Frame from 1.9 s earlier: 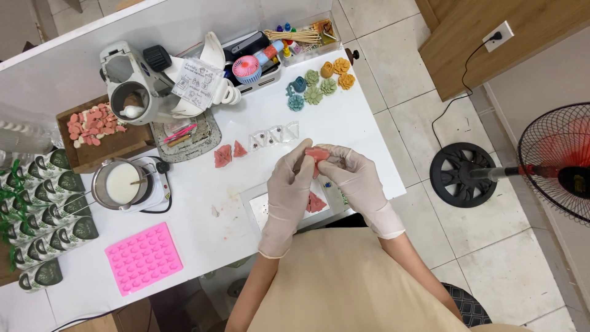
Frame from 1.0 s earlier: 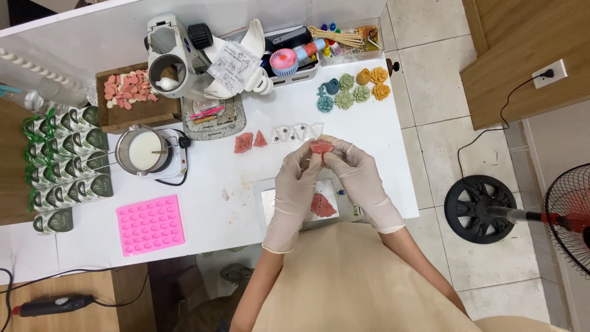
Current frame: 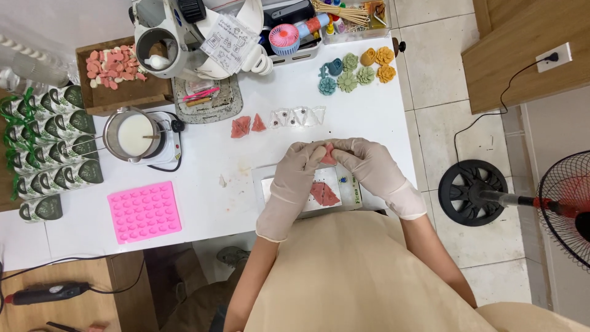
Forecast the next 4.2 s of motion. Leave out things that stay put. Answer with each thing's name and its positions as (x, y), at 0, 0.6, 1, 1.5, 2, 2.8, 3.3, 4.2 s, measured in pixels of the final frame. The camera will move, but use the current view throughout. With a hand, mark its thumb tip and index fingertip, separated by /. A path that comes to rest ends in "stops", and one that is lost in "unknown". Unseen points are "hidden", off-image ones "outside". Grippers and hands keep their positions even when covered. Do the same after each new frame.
left hand: (318, 155)/(321, 145) (314, 151)/(314, 140) (306, 147)/(321, 135) (327, 167)/(323, 139) (320, 170)/(319, 147) (312, 166)/(317, 144) (335, 176)/(329, 142) (329, 180)/(325, 154)
right hand: (335, 154)/(330, 146) (334, 153)/(326, 147) (319, 177)/(320, 159) (335, 173)/(332, 154) (322, 171)/(330, 157) (337, 168)/(337, 148) (336, 167)/(336, 155) (348, 166)/(349, 158)

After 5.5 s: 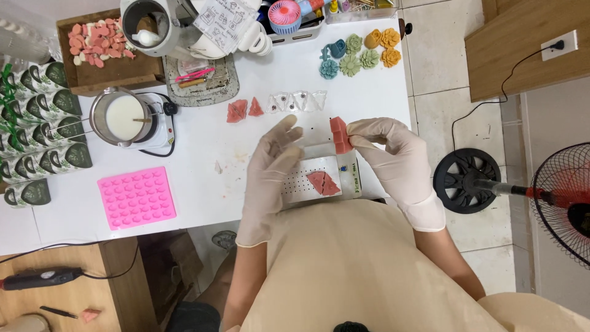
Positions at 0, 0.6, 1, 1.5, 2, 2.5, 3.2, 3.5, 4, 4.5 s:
pink tree-shaped wax piece: (340, 135) (292, 186) (272, 196) (286, 198) (293, 191) (303, 190) (299, 190) (297, 189) stops
clear tree-shaped plastic mold: (342, 135) (290, 188) (269, 198) (280, 200) (286, 193) (298, 197) (327, 101) (322, 101) (316, 102) (316, 102)
clear tree-shaped mold with pink wax: (233, 113) (233, 113) (233, 113) (233, 113) (233, 113) (233, 113) (233, 113) (233, 113) (233, 113) (223, 123)
left hand: (297, 152)/(291, 122) (240, 181)/(233, 162) (232, 192)/(228, 174) (256, 196)/(257, 177) (264, 198)/(265, 179) (293, 191)/(310, 187) (333, 198)/(334, 158) (336, 195)/(335, 159) (239, 138)/(213, 114) (231, 132)/(217, 112)
right hand: (354, 142)/(356, 136) (299, 189)/(298, 182) (275, 195)/(283, 196) (290, 204)/(289, 198) (294, 201)/(301, 187) (291, 222)/(297, 182) (332, 110)/(327, 89) (326, 112)/(324, 85) (345, 121)/(349, 92) (342, 152)/(347, 133)

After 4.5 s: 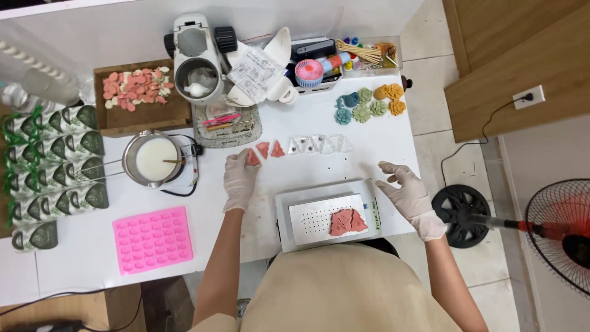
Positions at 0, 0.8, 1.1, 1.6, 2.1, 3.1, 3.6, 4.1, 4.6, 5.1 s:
clear tree-shaped mold with pink wax: (252, 159) (341, 171) (346, 174) (352, 173) (349, 173) (349, 168) (371, 156) (353, 171) stops
left hand: (261, 168)/(249, 149) (337, 187)/(334, 159) (342, 175)/(339, 162) (346, 174)/(344, 164) (344, 171)/(342, 164) (345, 171)/(341, 152) (349, 152)/(357, 147) (339, 164)/(348, 142) (350, 165)/(345, 152) (349, 166)/(347, 155)
right hand: (378, 185)/(382, 168) (351, 181)/(343, 172) (358, 179)/(349, 171) (361, 174)/(353, 178) (358, 173)/(347, 179) (360, 173)/(352, 172) (363, 166)/(361, 154) (371, 163)/(357, 158) (359, 166)/(349, 162) (363, 168)/(352, 165)

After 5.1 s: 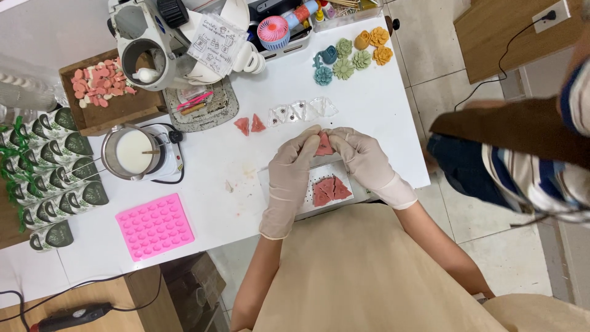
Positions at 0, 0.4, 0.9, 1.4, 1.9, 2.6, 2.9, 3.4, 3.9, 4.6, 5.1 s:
clear tree-shaped mold with pink wax: (324, 145) (322, 144) (318, 130) (317, 136) (319, 133) (318, 147) (317, 148) (316, 150) (318, 149) (305, 146) (304, 146)
left hand: (315, 142)/(315, 131) (311, 141)/(311, 125) (310, 139)/(303, 118) (311, 143)/(307, 119) (302, 136)/(309, 120) (308, 144)/(327, 137) (308, 146)/(324, 137) (308, 145)/(323, 138) (307, 145)/(322, 142) (304, 153)/(298, 135) (306, 156)/(299, 142)
right hand: (334, 142)/(325, 140) (334, 136)/(324, 128) (323, 140)/(316, 121) (323, 144)/(314, 129) (322, 148)/(325, 122) (316, 163)/(318, 131) (315, 163)/(317, 132) (313, 165)/(314, 132) (315, 165)/(315, 132) (314, 158)/(310, 137) (319, 156)/(314, 139)

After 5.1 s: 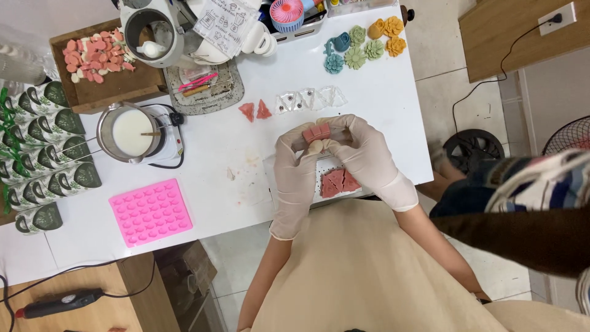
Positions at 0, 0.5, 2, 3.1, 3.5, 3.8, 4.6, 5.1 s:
clear tree-shaped mold with pink wax: (316, 134) (320, 141) (388, 105) (329, 163) (320, 160) (336, 144) (328, 162) (327, 172)
right hand: (331, 145)/(327, 127) (327, 166)/(329, 111) (406, 123)/(377, 85) (331, 188)/(336, 147) (323, 185)/(326, 144) (313, 164)/(343, 129) (334, 185)/(341, 148) (329, 191)/(325, 145)

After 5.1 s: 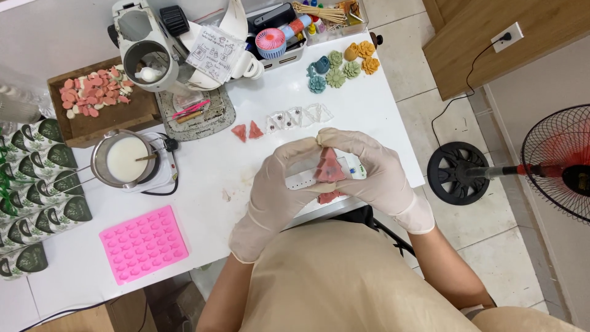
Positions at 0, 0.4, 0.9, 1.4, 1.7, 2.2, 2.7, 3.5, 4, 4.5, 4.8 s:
clear tree-shaped mold with pink wax: (329, 168) (319, 175) (319, 178) (323, 159) (319, 161) (326, 181) (315, 182) (315, 174) (324, 161) (318, 152) (322, 157)
left hand: (333, 189)/(306, 140) (338, 198)/(335, 140) (340, 196)/(334, 143) (340, 182)/(318, 136) (322, 174)/(323, 159) (322, 192)/(330, 178) (324, 200)/(325, 158) (326, 191)/(320, 153) (297, 160)/(324, 159) (303, 158)/(323, 169) (310, 162)/(321, 165)
right hand: (333, 187)/(325, 143) (322, 192)/(323, 158) (324, 193)/(321, 161) (315, 178)/(329, 139) (322, 195)/(314, 143) (322, 199)/(340, 173) (325, 192)/(330, 176) (327, 190)/(333, 170) (328, 179)/(339, 164) (328, 153)/(333, 165) (317, 169)/(324, 134)

